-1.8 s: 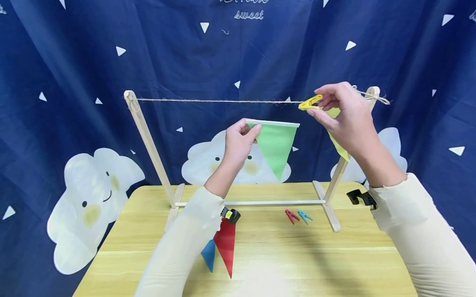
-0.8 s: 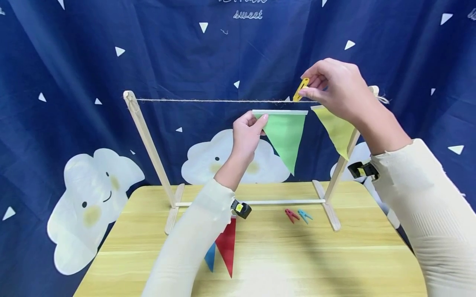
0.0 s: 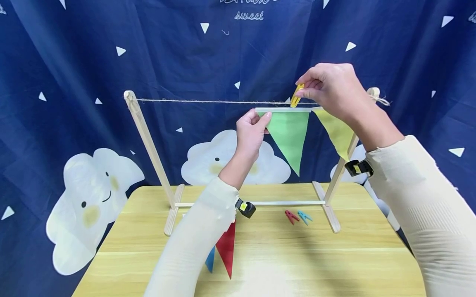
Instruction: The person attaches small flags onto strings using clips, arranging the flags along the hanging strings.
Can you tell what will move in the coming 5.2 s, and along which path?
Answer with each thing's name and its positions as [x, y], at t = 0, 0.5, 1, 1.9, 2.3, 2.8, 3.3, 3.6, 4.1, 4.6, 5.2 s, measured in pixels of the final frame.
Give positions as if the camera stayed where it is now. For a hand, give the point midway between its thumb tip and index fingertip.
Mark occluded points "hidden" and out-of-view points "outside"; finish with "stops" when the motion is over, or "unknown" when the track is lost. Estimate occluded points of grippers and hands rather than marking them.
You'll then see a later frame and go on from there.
left hand: [269, 114] [268, 114] [271, 110] [271, 109] [271, 111] [270, 112] [266, 114] [262, 117] [254, 127] [250, 141] [242, 157]
right hand: [298, 88] [296, 90] [296, 93] [291, 96] [291, 96] [298, 98] [307, 103] [312, 110] [315, 128] [307, 150] [304, 174]

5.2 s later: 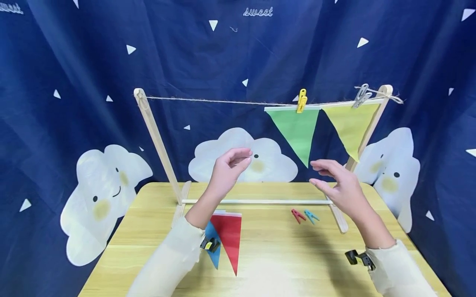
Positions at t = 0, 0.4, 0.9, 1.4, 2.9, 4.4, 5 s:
left hand: [249, 155] [242, 169] [235, 187] [229, 196] [215, 215] [214, 219] [215, 219]
right hand: [312, 173] [314, 188] [310, 200] [311, 209] [311, 221] stops

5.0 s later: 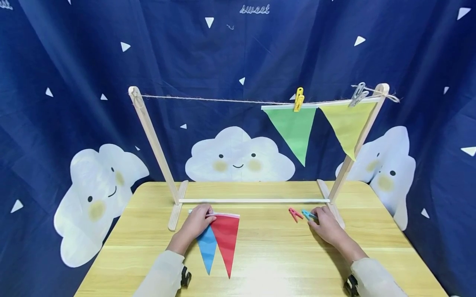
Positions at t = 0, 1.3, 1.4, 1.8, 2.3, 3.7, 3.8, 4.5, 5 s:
red triangular flag: [226, 236] [227, 229] [227, 228] [229, 220] [231, 213] [233, 195] [233, 194] [231, 184] [232, 176]
light blue clothespin: [309, 215] [308, 203] [307, 202] [305, 199] [298, 195] [278, 174] [277, 173] [269, 162] [272, 152]
left hand: [212, 218] [214, 211] [214, 210] [215, 205] [216, 199] [219, 182] [220, 180] [214, 172] [215, 162]
right hand: [311, 220] [311, 206] [311, 205] [307, 200] [300, 196] [281, 175] [281, 175] [275, 165] [275, 154]

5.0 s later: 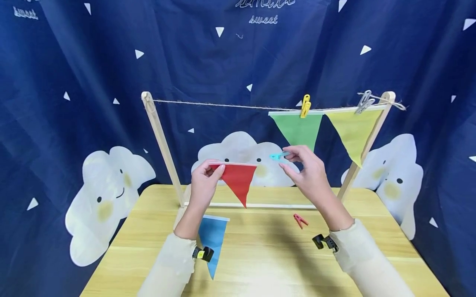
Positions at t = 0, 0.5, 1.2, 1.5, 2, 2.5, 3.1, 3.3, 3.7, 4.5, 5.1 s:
red triangular flag: [239, 179] [240, 170] [239, 157] [241, 151] [242, 145] [243, 137] [245, 135] [246, 134] [247, 133] stops
light blue clothespin: [278, 156] [277, 147] [269, 134] [267, 127] [264, 117] [261, 104] [257, 98] [256, 100] [255, 104] [253, 103] [252, 106]
left hand: [222, 165] [223, 155] [219, 140] [220, 134] [221, 126] [223, 119] [223, 115] [225, 114] [226, 113] [229, 111] [230, 110]
right hand: [281, 158] [282, 148] [272, 134] [270, 125] [266, 114] [262, 101] [258, 93] [258, 93] [255, 96] [252, 96] [250, 99]

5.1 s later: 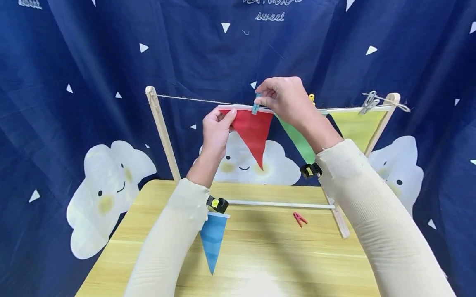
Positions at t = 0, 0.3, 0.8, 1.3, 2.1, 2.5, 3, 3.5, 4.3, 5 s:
left hand: [234, 107] [234, 109] [234, 111] [235, 111] [230, 115] [225, 121] [226, 134] [227, 146] [229, 173] [231, 192]
right hand: [255, 97] [255, 99] [253, 101] [253, 99] [266, 108] [276, 123] [284, 144] [291, 164] [300, 190] [299, 206]

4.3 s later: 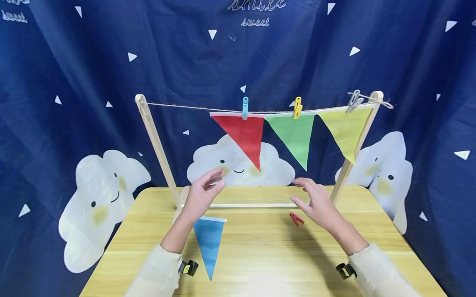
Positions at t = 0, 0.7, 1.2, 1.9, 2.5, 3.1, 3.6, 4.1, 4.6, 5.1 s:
left hand: [222, 176] [225, 195] [215, 205] [202, 213] [199, 217] [198, 218] [198, 223] [198, 222] [201, 220] [200, 216]
right hand: [293, 190] [294, 206] [298, 216] [298, 219] stops

